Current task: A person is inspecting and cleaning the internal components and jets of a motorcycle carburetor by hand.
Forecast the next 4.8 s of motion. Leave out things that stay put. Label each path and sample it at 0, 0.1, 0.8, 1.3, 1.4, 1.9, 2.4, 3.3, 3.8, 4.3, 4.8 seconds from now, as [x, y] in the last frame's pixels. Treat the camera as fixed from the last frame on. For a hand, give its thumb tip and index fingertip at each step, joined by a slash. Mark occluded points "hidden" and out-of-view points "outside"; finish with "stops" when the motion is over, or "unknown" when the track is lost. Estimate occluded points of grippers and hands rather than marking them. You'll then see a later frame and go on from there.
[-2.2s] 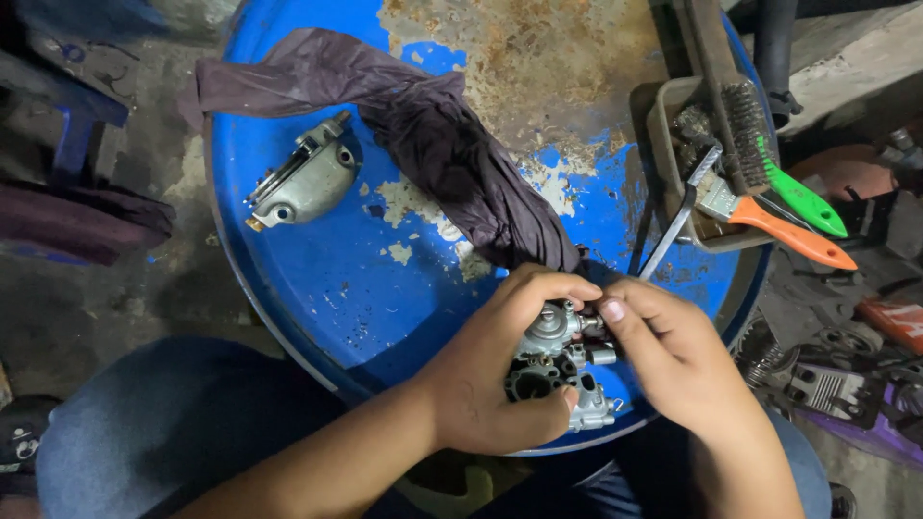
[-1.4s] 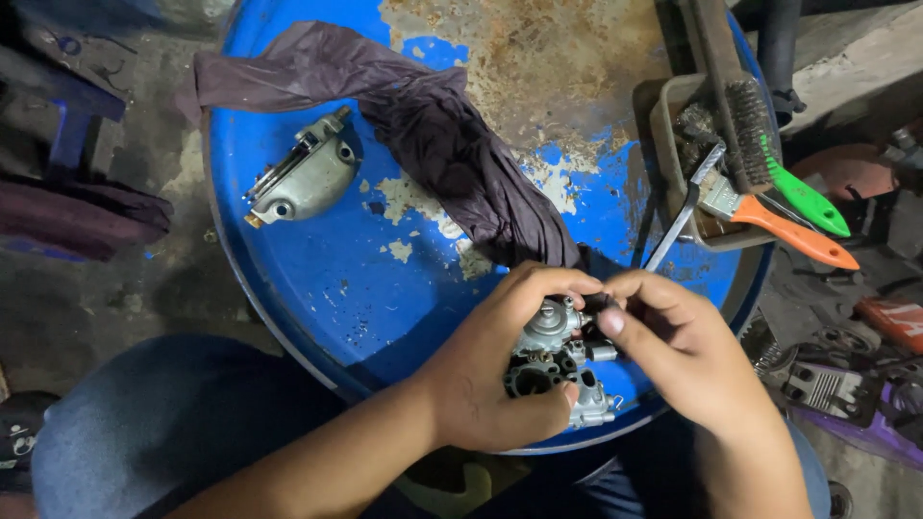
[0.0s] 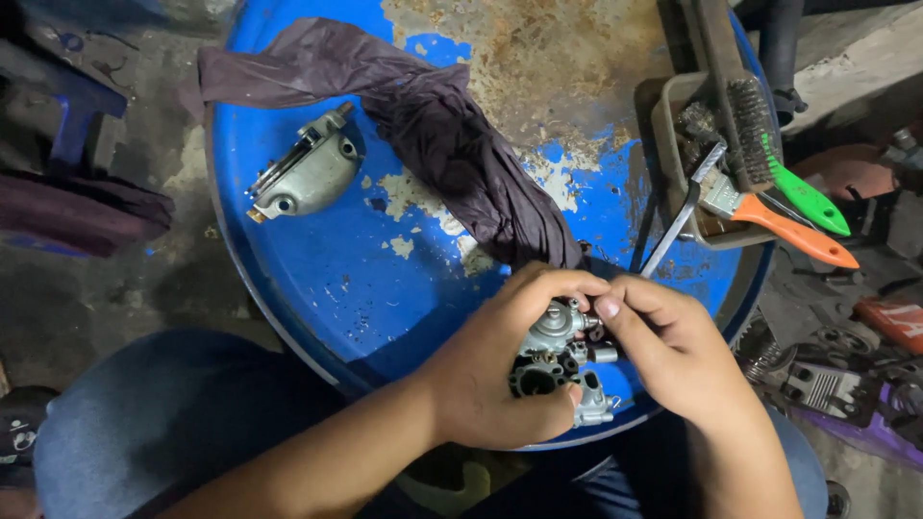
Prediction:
silver carburetor body: [558, 358] [556, 356] [555, 351] [547, 341] [548, 342] [554, 353] [557, 355] stops
left hand: [565, 390]/[603, 288] [568, 388]/[599, 286] [564, 385]/[596, 281] [552, 348]/[567, 253] [547, 351]/[565, 250] [562, 382]/[590, 273] [565, 386]/[598, 277] [562, 396]/[604, 283] [564, 395]/[597, 282] [565, 387]/[594, 274] [559, 387]/[595, 275]
right hand: [602, 301]/[601, 329] [599, 316]/[588, 305] [616, 301]/[590, 293] [612, 323]/[603, 307] [617, 320]/[601, 304] [597, 320]/[591, 321] [607, 309]/[587, 300] [593, 317]/[586, 335] [595, 326]/[582, 330] [600, 328]/[594, 335] [616, 311]/[615, 317]

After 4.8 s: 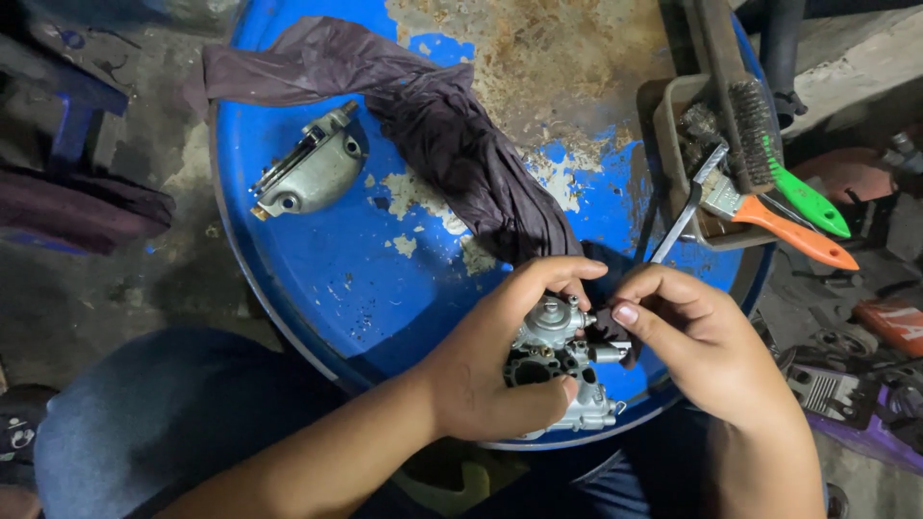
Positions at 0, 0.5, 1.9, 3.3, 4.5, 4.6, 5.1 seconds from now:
silver carburetor body: [560, 358] [558, 355] [565, 332] [556, 296] [555, 292] [553, 288] [551, 283]
dark purple rag: [456, 153] [456, 150] [457, 143] [451, 132] [450, 139] stops
left hand: [564, 384]/[600, 273] [574, 370]/[593, 260] [572, 334]/[610, 213] [558, 305]/[602, 176] [568, 334]/[607, 187] [564, 332]/[607, 186] [562, 320]/[604, 186]
right hand: [619, 311]/[618, 316] [614, 326]/[606, 304] [631, 292]/[624, 277] [622, 246]/[620, 245] [593, 248]/[573, 243] [581, 269]/[588, 251] [639, 214]/[633, 227]

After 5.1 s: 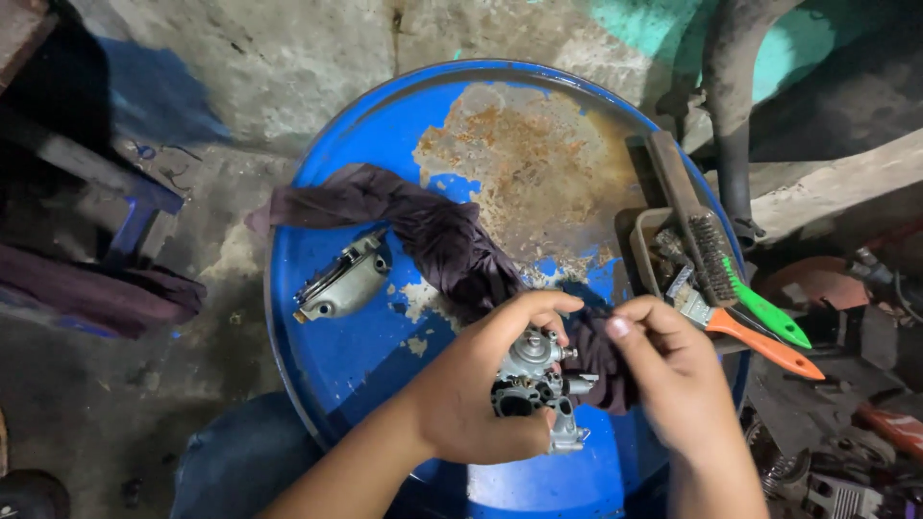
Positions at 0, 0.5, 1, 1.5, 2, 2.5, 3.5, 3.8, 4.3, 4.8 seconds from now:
silver carburetor body: [537, 386] [536, 387] [533, 375] [529, 364] [528, 367] [530, 366] [540, 374] [545, 380] [538, 367] [525, 349]
left hand: [545, 419]/[577, 307] [544, 421]/[578, 315] [545, 410]/[571, 303] [528, 369]/[544, 278] [527, 353]/[544, 282] [535, 370]/[545, 284] [556, 404]/[573, 313] [556, 417]/[587, 325] [551, 391]/[567, 300] [529, 359]/[532, 269]
right hand: [615, 323]/[611, 334] [569, 364]/[565, 360] [564, 366]/[556, 336] [636, 309]/[625, 318] [606, 322]/[601, 330] [595, 333]/[585, 333] [586, 324]/[586, 364] [592, 318]/[574, 356] [635, 300]/[622, 329] [608, 323]/[586, 321]

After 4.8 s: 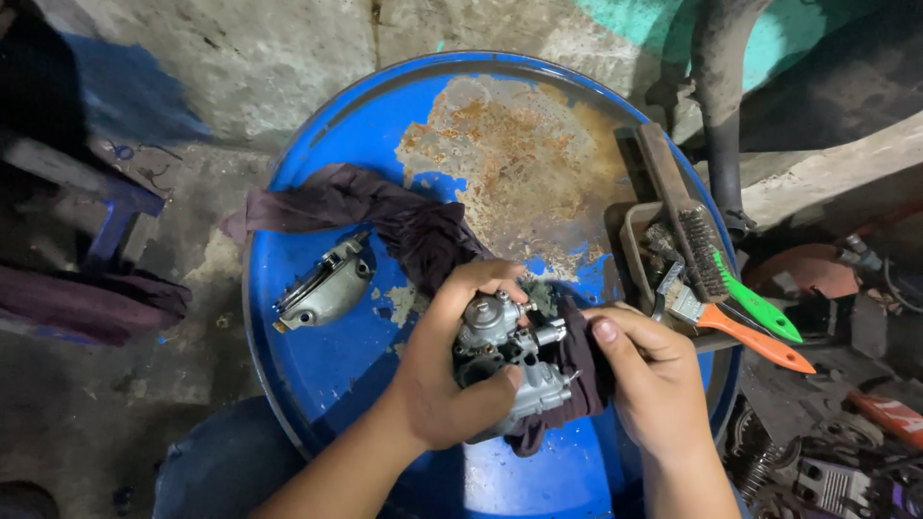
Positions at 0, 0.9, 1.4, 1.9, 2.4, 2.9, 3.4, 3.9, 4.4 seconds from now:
silver carburetor body: [511, 358] [508, 366] [511, 368] [505, 368] [516, 370] [514, 364] [523, 372] stops
left hand: [515, 370]/[518, 274] [504, 355]/[516, 265] [504, 344]/[520, 260] [501, 348]/[516, 258] [526, 392]/[542, 288] [519, 387]/[534, 278] [542, 404]/[551, 300] [525, 400]/[541, 292] [540, 404]/[549, 303]
right hand: [598, 324]/[576, 321] [560, 359]/[579, 322] [565, 357]/[576, 330] [600, 341]/[577, 326] [576, 336]/[567, 341] [572, 341]/[555, 325] [576, 325]/[567, 341] [573, 330]/[557, 332] [578, 327]/[566, 336]

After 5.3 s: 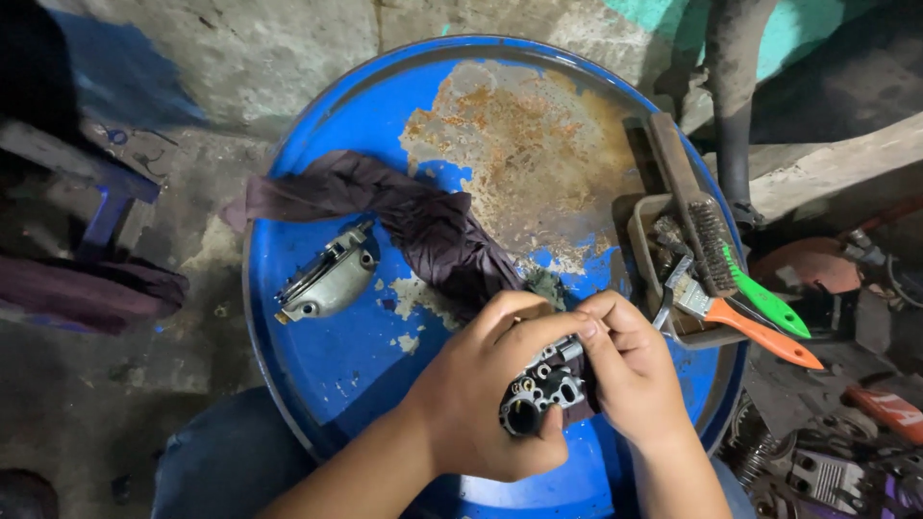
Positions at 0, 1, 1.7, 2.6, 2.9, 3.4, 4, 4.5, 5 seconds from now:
silver carburetor body: [541, 381] [524, 378] [543, 371] [535, 325] [546, 329] [540, 327] [545, 343] [537, 331] [527, 315]
left hand: [550, 418]/[578, 318] [516, 363]/[546, 274] [541, 380]/[541, 259] [579, 375]/[542, 285] [589, 379]/[549, 283] [588, 371]/[541, 284] [582, 387]/[549, 297] [577, 371]/[536, 285] [575, 354]/[535, 277]
right hand: [584, 320]/[577, 333] [648, 324]/[633, 315] [602, 323]/[581, 337] [625, 329]/[608, 316] [664, 321]/[649, 310] [625, 327]/[628, 320] [614, 330]/[619, 324] [621, 332]/[621, 329] [597, 339]/[589, 324]

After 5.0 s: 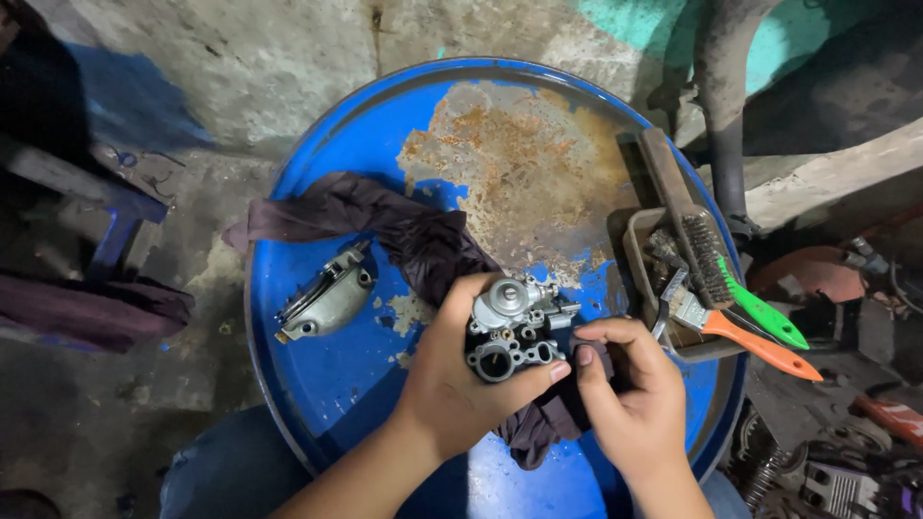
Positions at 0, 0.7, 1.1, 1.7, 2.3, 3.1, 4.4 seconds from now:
silver carburetor body: [516, 329] [522, 339] [520, 335] [506, 322] [511, 326] [507, 324] [504, 312]
left hand: [563, 367]/[524, 291] [559, 372]/[519, 289] [563, 373]/[517, 287] [537, 362]/[499, 279] [518, 332]/[502, 270] [500, 311]/[488, 276] [535, 357]/[496, 270]
right hand: [589, 352]/[582, 336] [590, 360]/[587, 357] [600, 348]/[603, 339] [603, 350]/[601, 348] [582, 365]/[584, 359] [571, 373]/[569, 363] [596, 365]/[600, 364]

